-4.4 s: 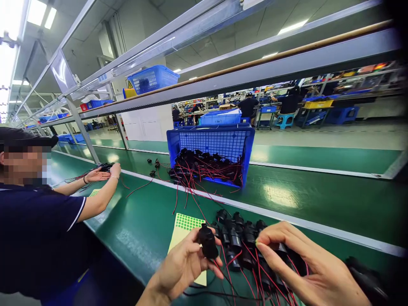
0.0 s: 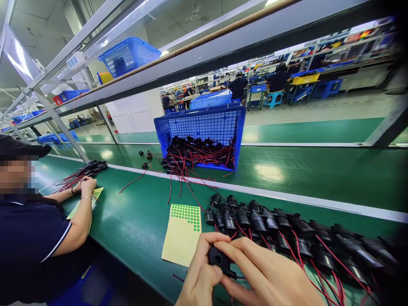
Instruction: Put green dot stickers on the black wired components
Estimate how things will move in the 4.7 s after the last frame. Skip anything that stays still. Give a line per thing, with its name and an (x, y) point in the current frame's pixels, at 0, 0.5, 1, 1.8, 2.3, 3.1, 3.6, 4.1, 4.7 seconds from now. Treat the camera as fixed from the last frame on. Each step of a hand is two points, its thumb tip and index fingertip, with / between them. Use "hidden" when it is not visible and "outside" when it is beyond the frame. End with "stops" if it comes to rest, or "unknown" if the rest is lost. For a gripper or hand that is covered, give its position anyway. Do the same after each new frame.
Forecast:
black wired pump component: (220, 259) (220, 263) (220, 263) (220, 260) (225, 263) (222, 259) (227, 280) (232, 279) (224, 268)
green dot sticker: hidden hidden hidden (221, 269) (226, 271) (227, 262) (234, 274) (242, 288) (232, 272)
left hand: (220, 269)/(225, 241) (219, 279)/(225, 246) (219, 280)/(222, 249) (221, 274)/(226, 245) (221, 274)/(230, 247) (232, 275)/(222, 248) (233, 300)/(229, 264) (235, 295)/(229, 264) (228, 283)/(223, 255)

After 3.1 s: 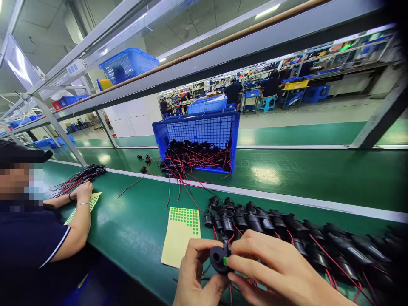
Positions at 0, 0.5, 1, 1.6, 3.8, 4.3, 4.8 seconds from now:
black wired pump component: (220, 259) (226, 279) (230, 278) (223, 268) (368, 258) hidden hidden
green dot sticker: (225, 261) (232, 273) (239, 287) (230, 272) hidden hidden hidden
left hand: (230, 275)/(221, 249) (231, 299)/(227, 265) (233, 294)/(227, 262) (226, 283)/(221, 255) unknown
right hand: (238, 261)/(230, 271) (236, 280)/(236, 289) (245, 282)/(233, 269) (232, 275)/(229, 260) (370, 270)/(347, 237) outside unknown

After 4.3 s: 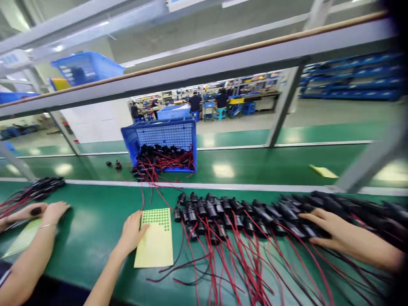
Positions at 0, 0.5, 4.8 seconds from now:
yellow sheet of green dot stickers: (154, 238) (155, 233) (145, 244)
left hand: (145, 223)/(144, 213) (154, 214)/(153, 210) (177, 181)/(173, 181)

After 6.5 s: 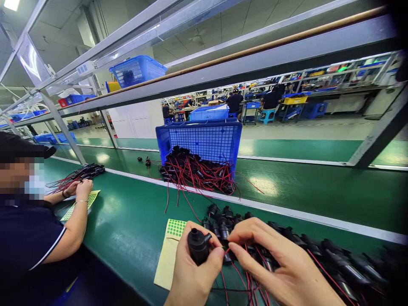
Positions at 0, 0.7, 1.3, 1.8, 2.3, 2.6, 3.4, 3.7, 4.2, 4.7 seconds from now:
black wired pump component: (198, 246) (206, 252) (217, 260) (217, 261) (214, 263) (214, 260) (209, 252) (212, 251) (214, 255) (212, 254)
green dot sticker: hidden hidden hidden hidden (221, 271) (221, 267) (212, 256) (213, 261) hidden hidden
left hand: (224, 245)/(213, 245) (224, 252)/(218, 247) (236, 268)/(228, 263) (233, 268)/(228, 263) (229, 270)/(226, 265) (225, 272)/(221, 261) (207, 272)/(219, 245) (213, 263)/(221, 242) (217, 264)/(223, 248) (210, 266)/(219, 250)
right hand: (232, 243)/(232, 254) (239, 247)/(242, 262) (228, 253)/(234, 273) (228, 257)/(233, 274) (222, 254)/(225, 257) (222, 263)/(221, 253) (221, 263)/(200, 238) (220, 254)/(205, 235) (221, 260)/(207, 241) (219, 258)/(203, 236)

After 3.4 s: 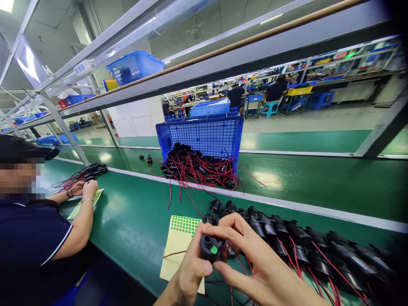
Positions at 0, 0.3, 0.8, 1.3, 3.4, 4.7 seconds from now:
yellow sheet of green dot stickers: (180, 248) (180, 248) (180, 248) (180, 248) (180, 248) (194, 257)
left hand: (209, 265)/(222, 239) (215, 256)/(223, 236) (219, 257)/(225, 242) (213, 260)/(221, 244) (199, 288)/(203, 281) (206, 243)/(206, 237)
right hand: (224, 256)/(202, 233) (222, 247)/(207, 230) (224, 254)/(209, 235) (222, 251)/(205, 231) (208, 243)/(211, 234) (217, 250)/(209, 252)

